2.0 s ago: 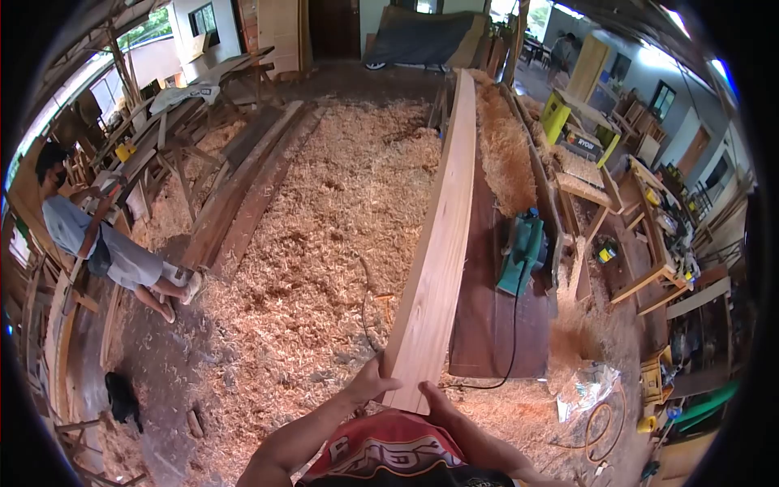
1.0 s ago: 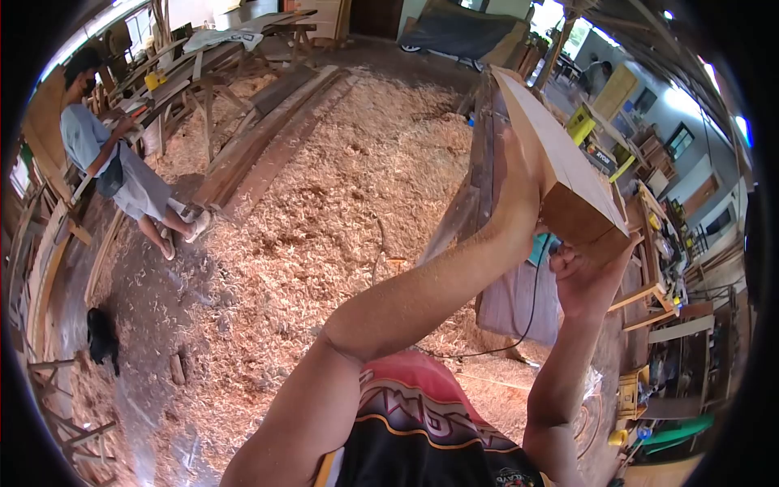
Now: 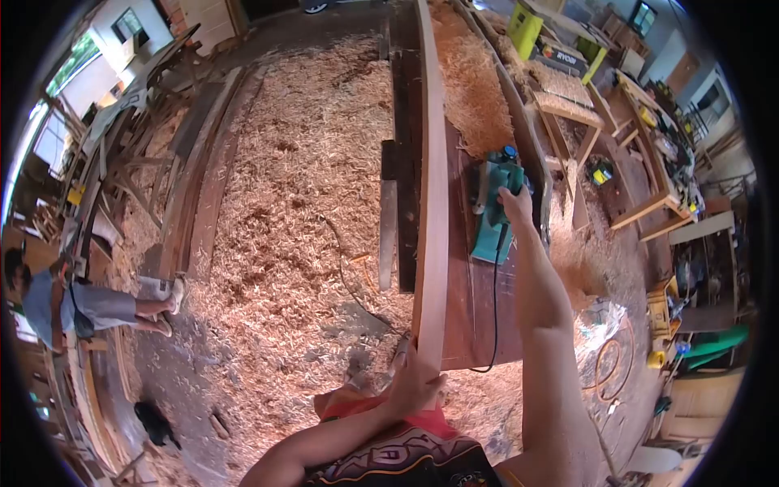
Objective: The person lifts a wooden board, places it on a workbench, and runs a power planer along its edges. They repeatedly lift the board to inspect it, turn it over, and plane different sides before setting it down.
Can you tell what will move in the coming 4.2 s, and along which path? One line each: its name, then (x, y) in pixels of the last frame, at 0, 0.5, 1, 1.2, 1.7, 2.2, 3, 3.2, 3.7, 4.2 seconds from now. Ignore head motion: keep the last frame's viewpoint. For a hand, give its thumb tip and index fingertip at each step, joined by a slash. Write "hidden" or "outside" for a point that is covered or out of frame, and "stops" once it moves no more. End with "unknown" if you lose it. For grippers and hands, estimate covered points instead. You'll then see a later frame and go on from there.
long wooden board: (435, 195) (446, 231) (446, 293) (446, 293) (439, 190) (435, 195) (433, 114) (442, 224) (437, 137) (437, 137)
teal corded power planer: (497, 207) (492, 339) (429, 462) (416, 458) (438, 298) (433, 301) (442, 193) (447, 134) (444, 304) (439, 101)
left hand: (446, 376)/(411, 337) (430, 316)/(420, 277) (441, 457)/(462, 435) (439, 445)/(436, 429) (418, 260)/(423, 246) (423, 261)/(427, 247) (419, 257)/(423, 238) (417, 255)/(418, 243) (345, 223)/(343, 223) (360, 134)/(359, 140)
right hand: (503, 186)/(509, 182) (510, 333)/(511, 328) outside outside/(419, 483) (438, 292)/(453, 276) (456, 299)/(451, 301) (453, 127)/(443, 147) (450, 72)/(445, 91) (441, 295)/(462, 288) (438, 38)/(436, 49)

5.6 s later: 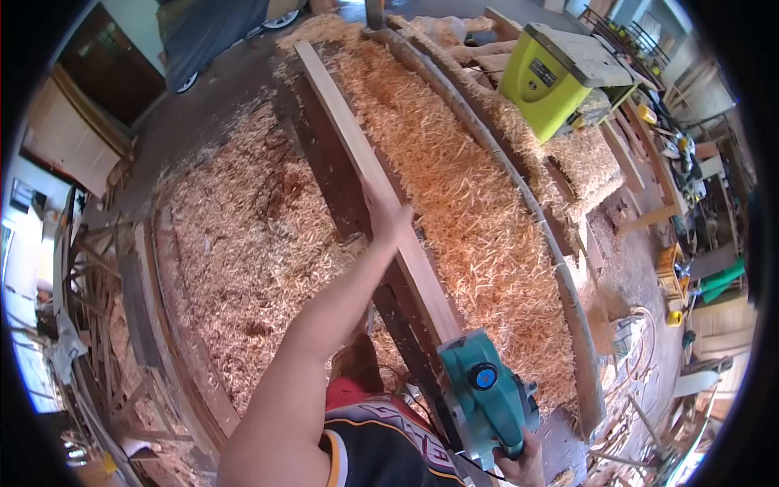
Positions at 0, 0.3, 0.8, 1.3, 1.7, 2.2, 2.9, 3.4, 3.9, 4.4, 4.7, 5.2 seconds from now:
long wooden board: (421, 274) (399, 256) (399, 256) (399, 256) (399, 256) (345, 138) (377, 204) (341, 124) (353, 163) (349, 172) (407, 280) (484, 419)
teal corded power planer: (489, 399) (469, 380) (325, 121) (393, 227) (421, 289) (340, 134) (305, 78) (329, 119) (291, 56) (401, 291) (399, 471) outside
left hand: (406, 203)/(361, 177) (330, 187)/(338, 191) (272, 83)/(287, 87) (368, 169)/(358, 166) (289, 88)/(299, 91) (298, 81)/(301, 78) (301, 86)/(301, 80) (297, 81)/(298, 77) (300, 89)/(300, 84) (291, 85)/(290, 85) (348, 132)/(355, 115) (489, 443)/(483, 423)
right hand: (498, 454)/(502, 440) (481, 433)/(480, 419) (302, 98)/(312, 98) (374, 242)/(380, 222) (415, 322)/(422, 312) (316, 119)/(321, 114) (292, 51)/(296, 62) (306, 83)/(315, 105) (277, 23)/(283, 39) (388, 295)/(403, 309) outside outside

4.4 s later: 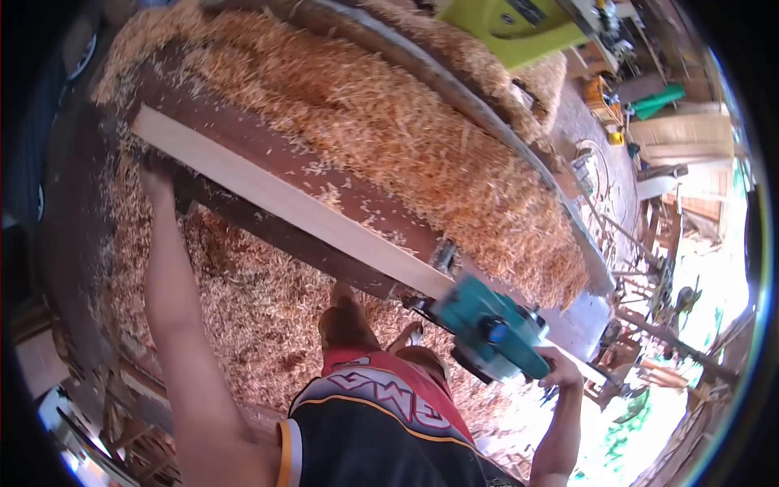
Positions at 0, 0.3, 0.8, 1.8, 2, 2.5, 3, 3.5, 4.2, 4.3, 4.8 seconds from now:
long wooden board: (347, 237) (457, 291) (541, 331) (525, 335) (523, 335) (559, 354) (558, 354) (573, 366) (594, 417) (601, 426) (619, 441)
teal corded power planer: (491, 331) (527, 408) (487, 459) (576, 423) (600, 406) (621, 339) (587, 312) stops
left hand: (154, 151)/(151, 149) (366, 235)/(364, 209) (563, 356)/(553, 346) (569, 334)/(557, 332) (554, 337)/(551, 344) (590, 366)/(580, 376) (588, 367)/(580, 377) (599, 373)/(588, 382) (599, 432)/(596, 425) (603, 439)/(602, 431) (613, 455)/(620, 448)
right hand: (540, 386)/(523, 362) (543, 434)/(545, 422) (504, 468)/(503, 466) (589, 425)/(588, 425) (608, 409)/(609, 408) (628, 355)/(629, 349) (605, 329)/(603, 320) (581, 359)/(575, 360) (607, 409)/(598, 404) (616, 419)/(609, 414) (634, 427)/(628, 433)

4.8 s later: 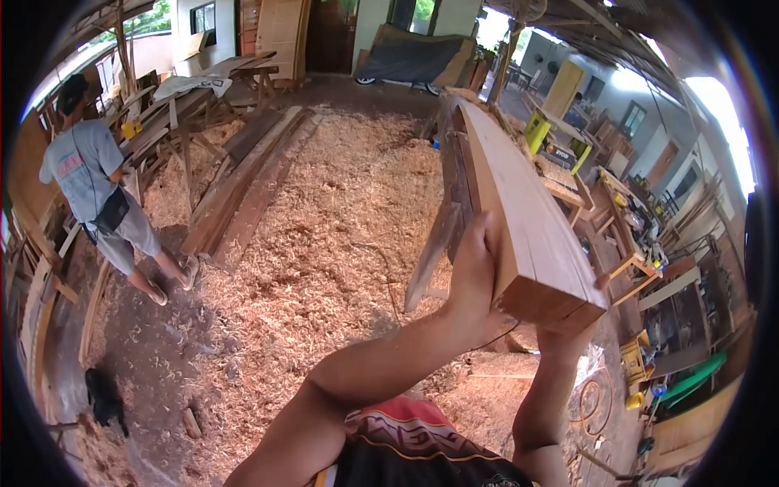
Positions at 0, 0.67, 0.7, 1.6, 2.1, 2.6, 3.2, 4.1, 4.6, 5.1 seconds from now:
long wooden board: (523, 201) (525, 210) (523, 208) (475, 201) (435, 186) (428, 197) (419, 210) (495, 312) (497, 290) (491, 217)
left hand: (488, 210)/(529, 213) (472, 200)/(530, 200) (472, 200)/(530, 201) (454, 271)/(459, 272) (341, 358)/(323, 328) unknown
right hand: (606, 281)/(570, 251) (610, 280)/(581, 253) (610, 278)/(579, 252) (503, 304)/(480, 295) (423, 290)/(412, 305) unknown

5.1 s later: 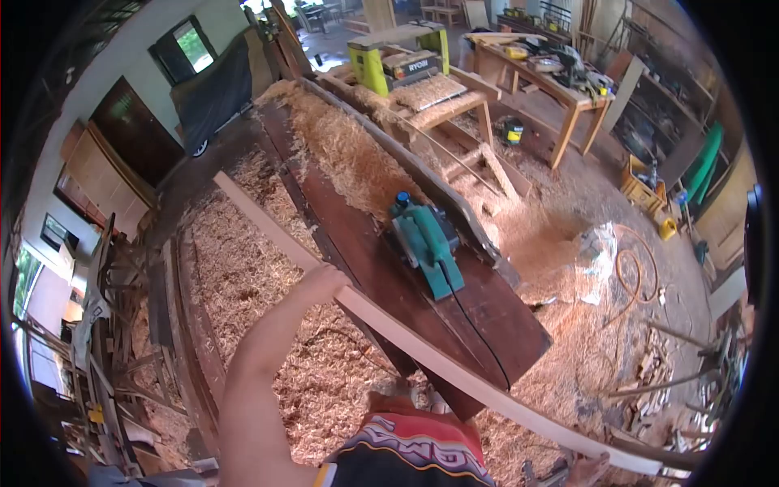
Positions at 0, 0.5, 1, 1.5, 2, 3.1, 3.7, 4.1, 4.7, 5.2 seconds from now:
long wooden board: (383, 325) (337, 238) (343, 263) (398, 365) outside outside outside outside outside (396, 478)
left hand: (337, 288)/(348, 286) (332, 227)/(327, 213) (383, 304)/(368, 289) (469, 463)/(480, 453) outside outside outside outside outside outside/(423, 458)
right hand: (585, 453)/(608, 447) (540, 438)/(560, 410) (468, 440)/(489, 414) outside/(510, 478) outside outside outside unknown

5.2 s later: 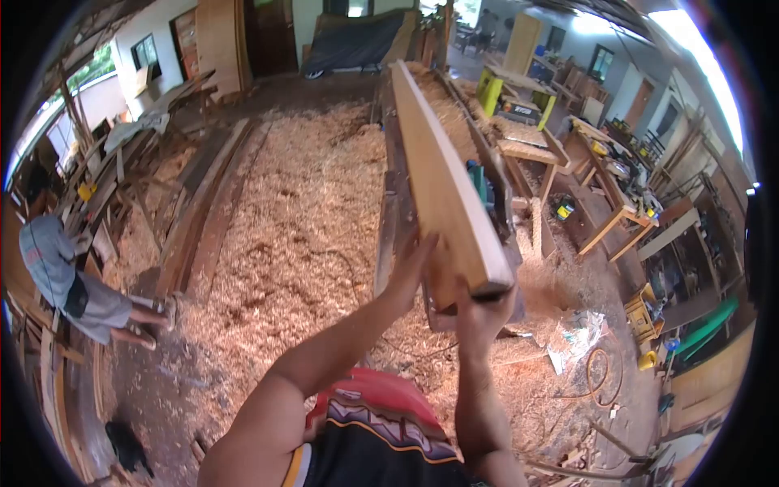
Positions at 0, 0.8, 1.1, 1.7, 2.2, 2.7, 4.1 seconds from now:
long wooden board: (444, 183) (444, 179) (448, 178) (446, 179) (432, 243) (434, 251) (432, 226)
left hand: (435, 234)/(442, 229) (438, 223)/(459, 221) (448, 215)/(468, 212) (453, 217)/(469, 217) (422, 288)/(416, 280) (447, 211)/(427, 205) (406, 332)/(409, 343)
right hand: (457, 278)/(495, 258) (492, 297)/(486, 283) (506, 290)/(498, 279) (524, 282)/(500, 273) (456, 327)/(466, 319) (469, 395)/(491, 382) (416, 449)/(422, 448)

